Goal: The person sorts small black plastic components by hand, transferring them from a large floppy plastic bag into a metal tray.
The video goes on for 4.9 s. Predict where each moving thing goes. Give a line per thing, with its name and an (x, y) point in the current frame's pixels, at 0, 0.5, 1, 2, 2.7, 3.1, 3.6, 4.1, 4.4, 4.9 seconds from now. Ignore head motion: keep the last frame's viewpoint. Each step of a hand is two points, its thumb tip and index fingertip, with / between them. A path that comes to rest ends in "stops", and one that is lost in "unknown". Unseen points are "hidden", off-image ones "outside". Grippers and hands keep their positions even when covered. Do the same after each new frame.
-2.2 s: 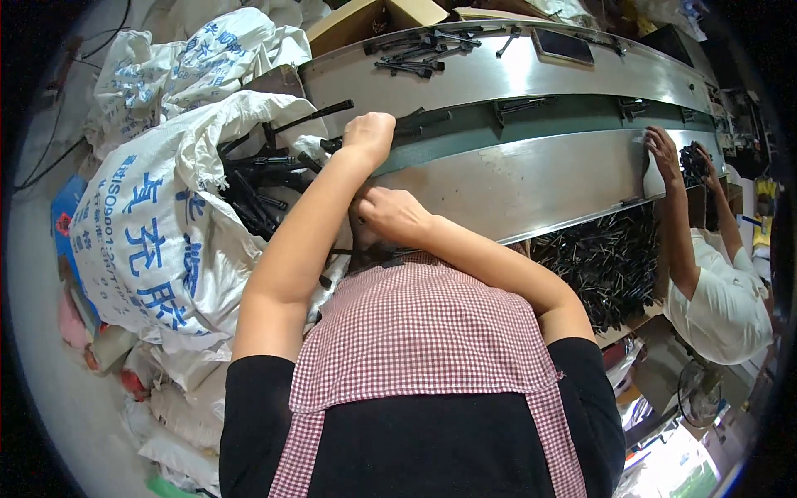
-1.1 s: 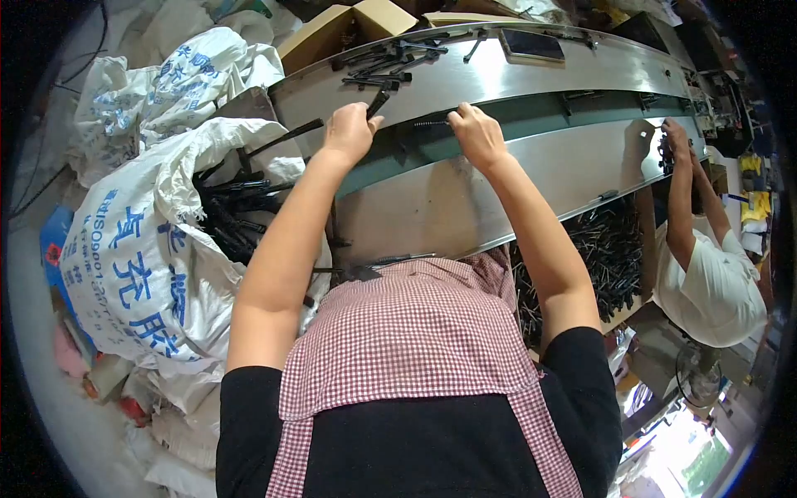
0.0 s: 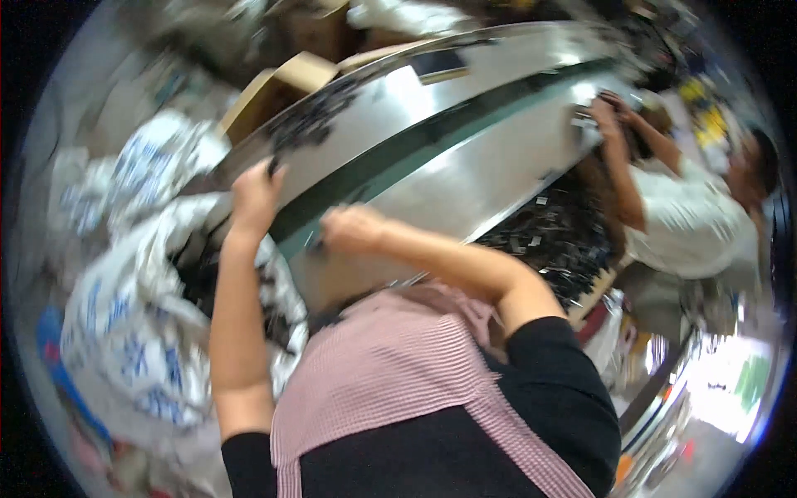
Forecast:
bunch of black plastic stems: (271, 171) (272, 176) (307, 188) (322, 232) (327, 223) (334, 202) (323, 209) (319, 181) (306, 192) (313, 207)
black rod with spring: (326, 242) (346, 175) (346, 175) (346, 175) (346, 175) hidden hidden hidden hidden hidden
black rod with spring: hidden (371, 292) (364, 277) (507, 76) (507, 76) (507, 76) (507, 76) hidden hidden hidden
black rod with spring: hidden (310, 320) (310, 320) (310, 320) (384, 240) (420, 136) (461, 113) (492, 91) hidden hidden
black rod with spring: hidden hidden hidden hidden hidden hidden hidden (348, 309) (345, 309) (428, 129)
left hand: (287, 166)/(274, 168) (284, 180)/(273, 182) (312, 193)/(300, 198) (327, 241)/(323, 237) (323, 240)/(321, 233) (326, 209)/(325, 210) (314, 204)/(315, 202) (317, 186)/(315, 182) (310, 199)/(301, 196) (318, 205)/(319, 204)
right hand: (336, 237)/(340, 232) (338, 241)/(338, 236) (376, 269)/(372, 264) (384, 291)/(384, 282) (413, 226)/(411, 225) (437, 124)/(434, 122) (470, 116)/(461, 111) (426, 160)/(421, 153) (358, 293)/(355, 291) (446, 124)/(444, 124)

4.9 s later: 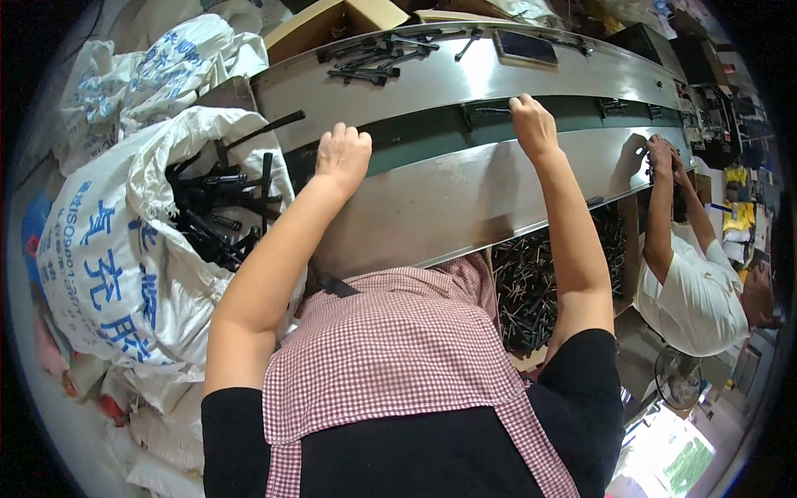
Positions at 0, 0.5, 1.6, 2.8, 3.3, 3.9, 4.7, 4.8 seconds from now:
black rod with spring: (501, 111) (537, 100) (537, 100) hidden hidden hidden hidden hidden
black rod with spring: hidden hidden (368, 244) (461, 182) (437, 178) (425, 151) (466, 109) (466, 109)
long black T-shaped plastic stem: (264, 129) (264, 129) (264, 129) (264, 129) (255, 134) (332, 155) (459, 121) (459, 121)
left hand: (355, 149)/(356, 148) (344, 144)/(343, 139) (266, 239)/(263, 230) (275, 215)/(272, 211) (232, 151)/(236, 148) (344, 146)/(345, 146) (315, 261)/(315, 252) (323, 264)/(324, 256)
right hand: (516, 112)/(514, 111) (401, 211)/(401, 206) (396, 230)/(396, 226) (480, 172)/(476, 161) (454, 184)/(456, 176) (447, 155)/(446, 151) (487, 199)/(483, 191) (515, 220)/(515, 212)

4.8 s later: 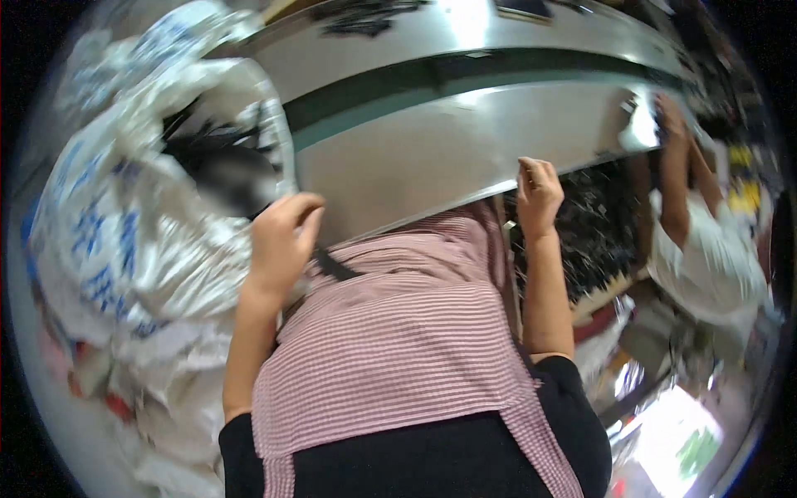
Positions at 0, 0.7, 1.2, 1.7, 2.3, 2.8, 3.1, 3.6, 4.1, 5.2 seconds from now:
bunch of black T-shaped plastic stems: hidden hidden hidden (530, 199) (533, 202) (368, 170) (344, 188) (344, 184) (344, 189) (334, 196)
left hand: (319, 213)/(319, 205) (355, 202)/(357, 196) (434, 203)/(437, 199) (421, 207)/(423, 202) (466, 223)/(468, 210) (379, 133)/(387, 150) (359, 154)/(365, 172) (366, 157)/(370, 173) (366, 161)/(370, 176) (354, 167)/(358, 182)
right hand: (527, 170)/(526, 161) (558, 254)/(569, 245) (565, 219)/(566, 210) (550, 205)/(545, 195) (525, 223)/(532, 222) (556, 288)/(567, 291) (551, 279)/(578, 288) (513, 299)/(559, 274) (535, 273)/(567, 250) (547, 261)/(550, 235)

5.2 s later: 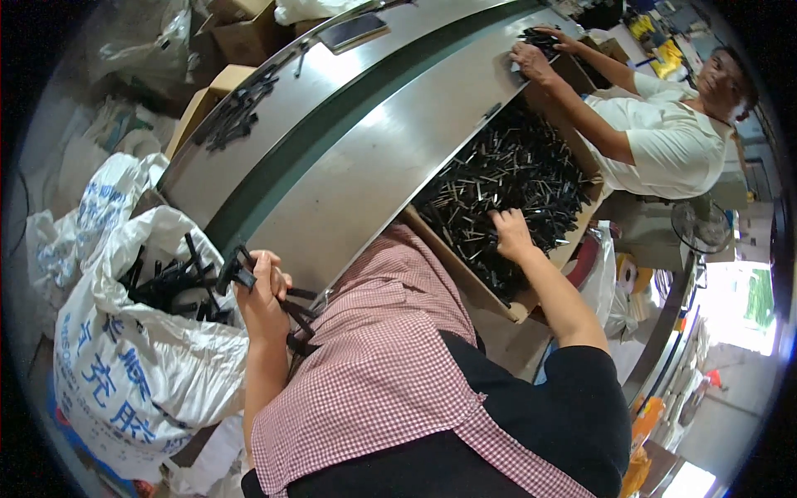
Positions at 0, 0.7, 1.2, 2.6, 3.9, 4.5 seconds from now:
bunch of black T-shaped plastic stems: (261, 284) (248, 287) (199, 296) (228, 278) (236, 280) (236, 279)
handful of black metal-tipped rods: (501, 214) (499, 207) (385, 197) (311, 259) stops
handful of black metal-tipped rods: hidden hidden hidden hidden (521, 226) (427, 183)
left hand: (264, 255)/(275, 264) (248, 256)/(258, 265) (196, 261)/(207, 267) (243, 257)/(249, 265) (253, 260)/(257, 268) (253, 264)/(259, 272)
right hand: (502, 234)/(490, 210) (502, 221)/(503, 198) (399, 202)/(376, 174) (525, 253)/(531, 221) (531, 231)/(527, 222) (450, 176)/(441, 159)

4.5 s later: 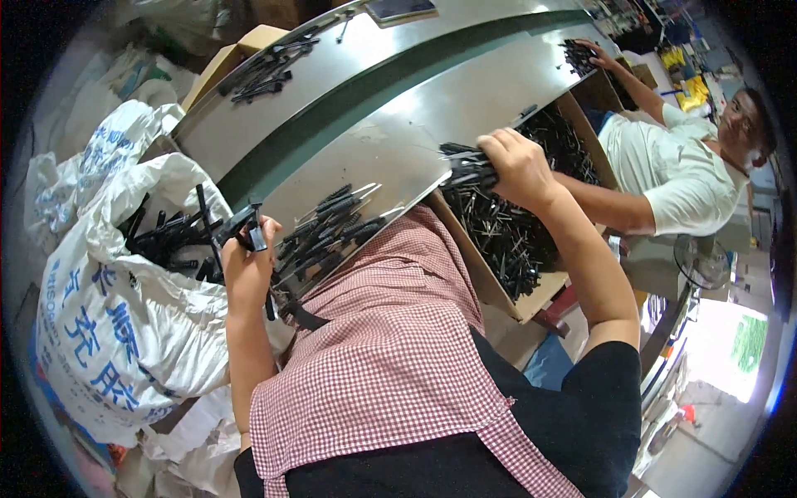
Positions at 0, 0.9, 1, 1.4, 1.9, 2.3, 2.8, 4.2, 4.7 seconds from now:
bunch of black T-shaped plastic stems: (249, 237) (251, 155) (256, 135) (296, 133) (280, 99) (266, 129) (284, 167) (301, 107) (310, 149)
handful of black metal-tipped rods: (473, 167) (382, 176) (382, 176) (397, 181) stops
black rod with spring: hidden hidden hidden (372, 169) (333, 111) (291, 131) (308, 149) (396, 69) (396, 69)
black rod with spring: hidden hidden hidden hidden hidden hidden hidden (344, 46) (375, 46)
left hand: (270, 223)/(275, 233) (275, 146)/(284, 149) (281, 127)/(287, 131) (304, 138)/(297, 136) (301, 96)/(302, 103) (262, 110)/(267, 114) (298, 172)/(292, 161) (295, 120)/(288, 118) (291, 159)/(292, 159)
right hand: (487, 166)/(483, 147) (382, 162)/(372, 153) (382, 163)/(374, 154) (392, 165)/(384, 159) (341, 128)/(345, 120) (292, 141)/(305, 131) (323, 151)/(325, 137) (372, 84)/(369, 88) (384, 99)/(393, 95)

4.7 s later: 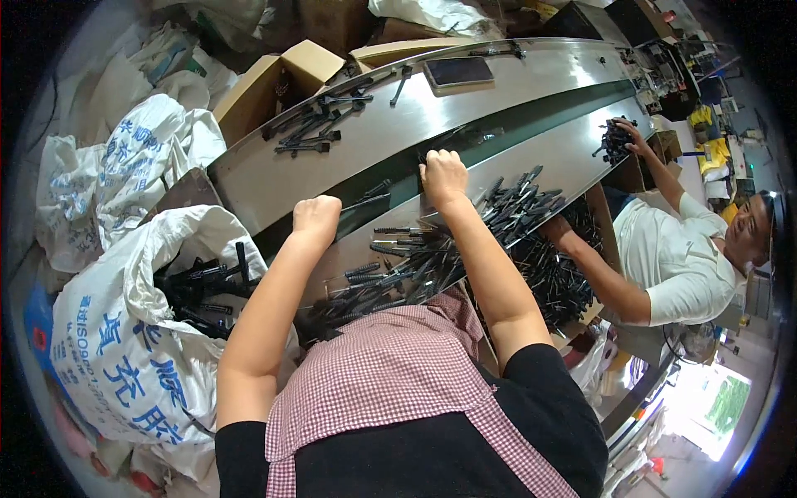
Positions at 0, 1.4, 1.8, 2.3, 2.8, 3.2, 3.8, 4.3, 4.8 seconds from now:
bunch of black T-shaped plastic stems: (346, 208) (347, 190) (333, 187) (307, 220) hidden hidden hidden hidden hidden
black rod with spring: (438, 159) (544, 94) (544, 94) hidden hidden hidden hidden hidden hidden
black rod with spring: hidden (436, 187) (384, 166) (414, 174) (414, 174) (414, 174) hidden hidden hidden
black rod with spring: (398, 230) (398, 230) (398, 230) (395, 229) (376, 170) (412, 154) (412, 154) (412, 154) hidden
bunch of black plastic stems: hidden hidden hidden hidden hidden (205, 283) (220, 278) (242, 271) (253, 265)
left hand: (327, 216)/(327, 215) (334, 202)/(335, 203) (327, 199)/(323, 197) (311, 213)/(311, 214) (231, 217)/(230, 212) (217, 279)/(214, 257) (214, 280)/(211, 271) (235, 275)/(236, 275) (244, 266)/(247, 265)
right hand: (423, 167)/(433, 164) (454, 207)/(455, 195) (416, 156)/(415, 155) (400, 229)/(403, 221) (376, 175)/(373, 172) (345, 231)/(336, 226) (257, 303)/(257, 296) (364, 211)/(355, 207) (363, 201)/(362, 196)

